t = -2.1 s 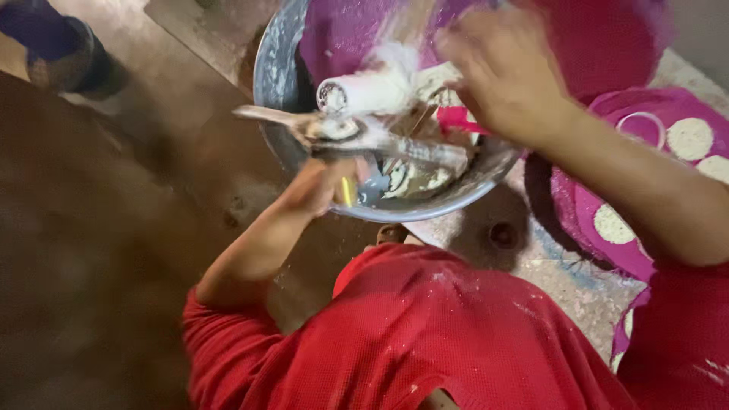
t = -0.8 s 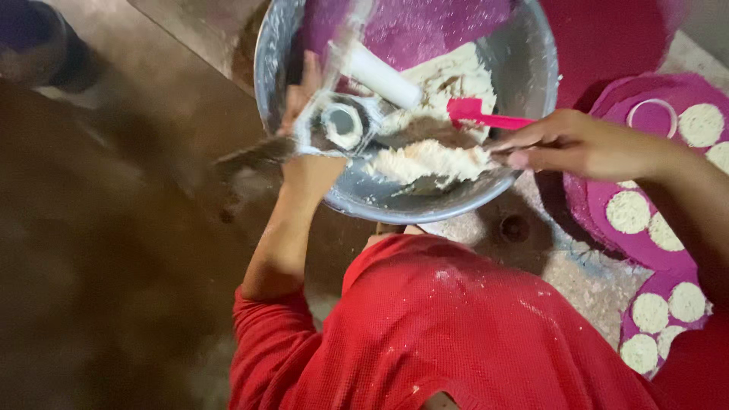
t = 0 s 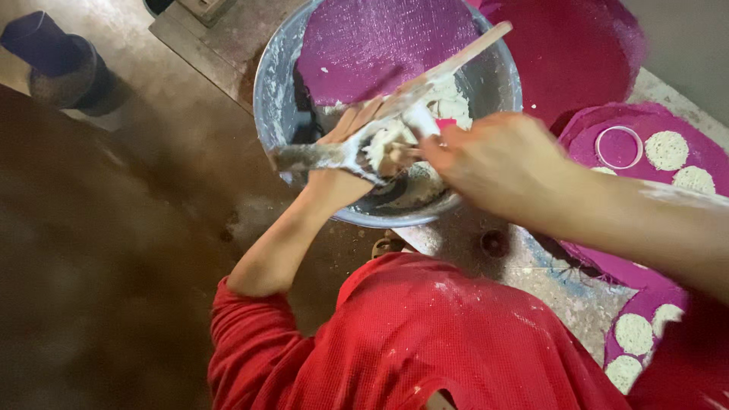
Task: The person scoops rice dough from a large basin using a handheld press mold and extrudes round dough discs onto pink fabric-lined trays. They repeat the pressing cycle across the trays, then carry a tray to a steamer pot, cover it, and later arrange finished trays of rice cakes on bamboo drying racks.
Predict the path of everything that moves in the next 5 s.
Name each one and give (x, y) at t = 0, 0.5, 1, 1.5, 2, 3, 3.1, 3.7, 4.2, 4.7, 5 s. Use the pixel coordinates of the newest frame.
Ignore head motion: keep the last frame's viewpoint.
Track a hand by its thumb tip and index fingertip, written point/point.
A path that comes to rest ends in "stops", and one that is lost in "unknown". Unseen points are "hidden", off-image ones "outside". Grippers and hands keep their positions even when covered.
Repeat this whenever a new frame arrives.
wooden dough press with brass barrel: (382, 148) (350, 118) (333, 96) (491, 165) (592, 290) (728, 346) outside outside outside (650, 249) (676, 227)
metal dough scoop: (401, 153) (388, 109) (377, 119) (410, 156) (439, 189) stops
pink-lined tray stack with raw dough discs: (644, 188) (644, 188) (644, 188) (644, 188) (644, 188) (633, 209) (621, 207) (625, 208) (648, 213) (660, 213) (660, 213)
left hand: (388, 157)/(382, 109) (365, 119)/(348, 84) (349, 109)/(310, 68) (444, 202)/(473, 180) (567, 300)/(584, 276) (586, 185)/(573, 149) (568, 179)/(559, 169) (554, 229)/(550, 223) (551, 210)/(549, 209) (642, 156)/(658, 141) (648, 137)/(681, 129)
right hand: (462, 156)/(441, 137) (422, 140)/(412, 108) (411, 145)/(404, 118) (565, 133)/(561, 65) (634, 333)/(687, 335) (625, 341)/(648, 330) (632, 337)/(658, 330) (715, 311)/outside (678, 325)/(715, 333) (692, 311)/(626, 294) (708, 266)/(654, 294)

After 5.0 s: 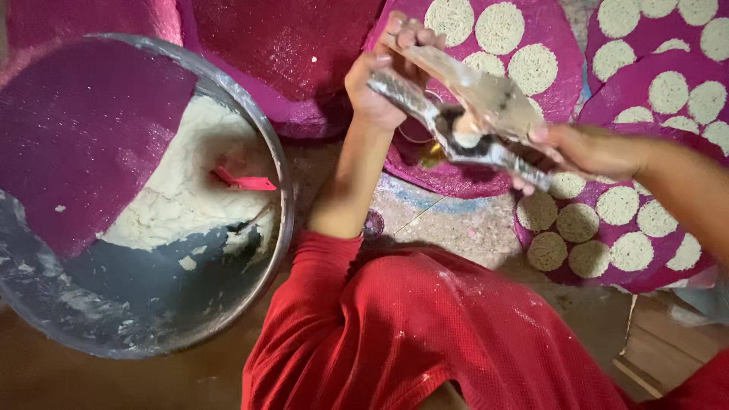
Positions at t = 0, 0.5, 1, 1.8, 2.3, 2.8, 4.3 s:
wooden dough press with brass barrel: (473, 120) (430, 102) (435, 81) (440, 82) (401, 101) (268, 91) (274, 115)
white plastic ring mold: (417, 123) (417, 123) (417, 123) (417, 123) hidden hidden (341, 225)
left hand: (375, 54)/(397, 23) (333, 40)/(347, 39) (345, 10)/(360, 17) (350, 12)/(366, 16) (355, 112)/(355, 98) (346, 204)/(334, 185) (348, 214)/(297, 184)
right hand: (526, 133)/(510, 172) (470, 113)/(485, 155) (471, 104)/(481, 122) (476, 99)/(490, 130) (436, 173)/(437, 165) (283, 148)/(305, 109) (570, 299)/(578, 295)

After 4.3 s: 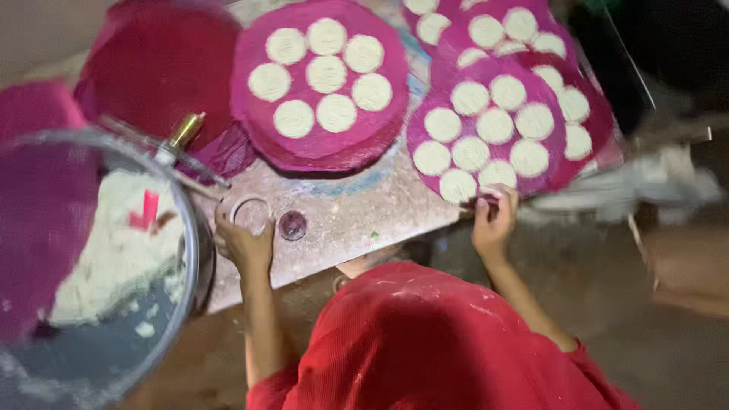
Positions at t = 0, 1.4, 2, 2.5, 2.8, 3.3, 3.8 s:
left hand: (274, 219)/(215, 206) (597, 136)/(598, 115) (647, 74)/(646, 55) (697, 99)/(698, 82) (701, 115)/(705, 97) (683, 131)/(683, 116) (645, 62)/(636, 45)
right hand: (481, 201)/(483, 193) outside unknown

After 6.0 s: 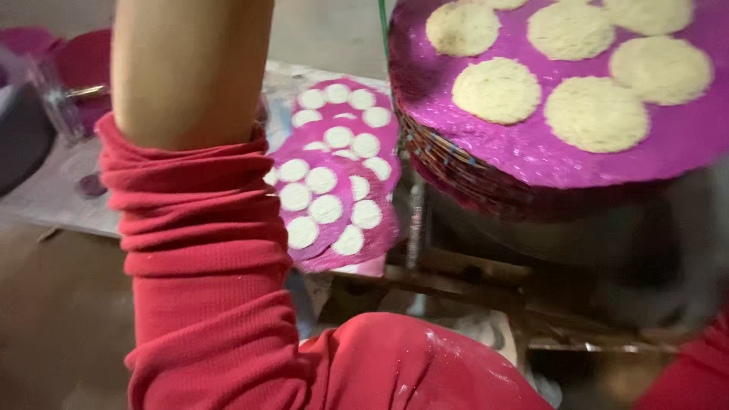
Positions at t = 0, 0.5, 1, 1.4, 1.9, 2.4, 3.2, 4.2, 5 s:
steamer tray stack with green strings: hidden (168, 234) outside outside outside outside outside stops
pink mesh liner with steamed cakes: hidden (196, 189) outside outside outside outside outside outside outside

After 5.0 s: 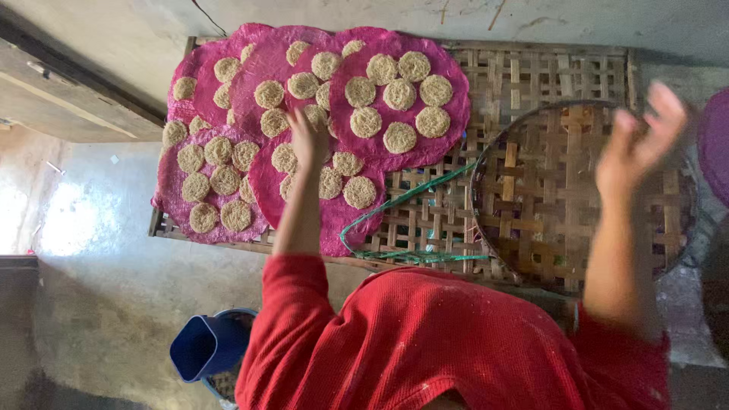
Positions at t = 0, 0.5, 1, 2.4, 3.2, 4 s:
round woven bamboo tray: (581, 194) (553, 201) (626, 201) outside stops
small orange cup: hidden hidden hidden (541, 118) (658, 235) (631, 232)
small blue cup: hidden hidden hidden hidden (632, 229) (611, 232)
left hand: (320, 105)/(294, 85) (445, 184)/(447, 173) (493, 175)/(496, 151) (359, 184)/(361, 170) (378, 189)/(383, 177) (432, 193)/(437, 181)
right hand: (625, 107)/(659, 82) (643, 259)/(655, 268) (721, 290)/(719, 291) (589, 177)/(636, 146) (630, 239)/(659, 218) (595, 239)/(628, 204)

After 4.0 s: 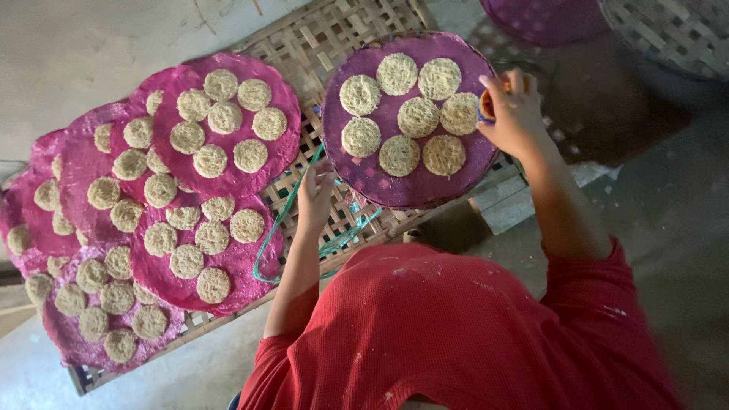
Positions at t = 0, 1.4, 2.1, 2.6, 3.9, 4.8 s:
purple mesh liner with steamed cakes: (412, 118) (406, 99) (226, 175) stops
round woven bamboo tray: hidden hidden (417, 98) (420, 113) hidden hidden
small orange cup: (494, 100) (545, 114) stops
small pink cup: hidden hidden hidden hidden (467, 74) (328, 103)
left hand: (332, 170)/(330, 157) (320, 91)/(307, 81) (113, 201)/(99, 193) (336, 163)/(326, 145) (304, 187)/(300, 177) (271, 216)/(267, 204)
right hand: (478, 123)/(479, 79) (498, 87)/(501, 86) (391, 121)/(384, 94) (519, 96)/(537, 89) (579, 70)/(619, 44) (327, 119)/(309, 87)

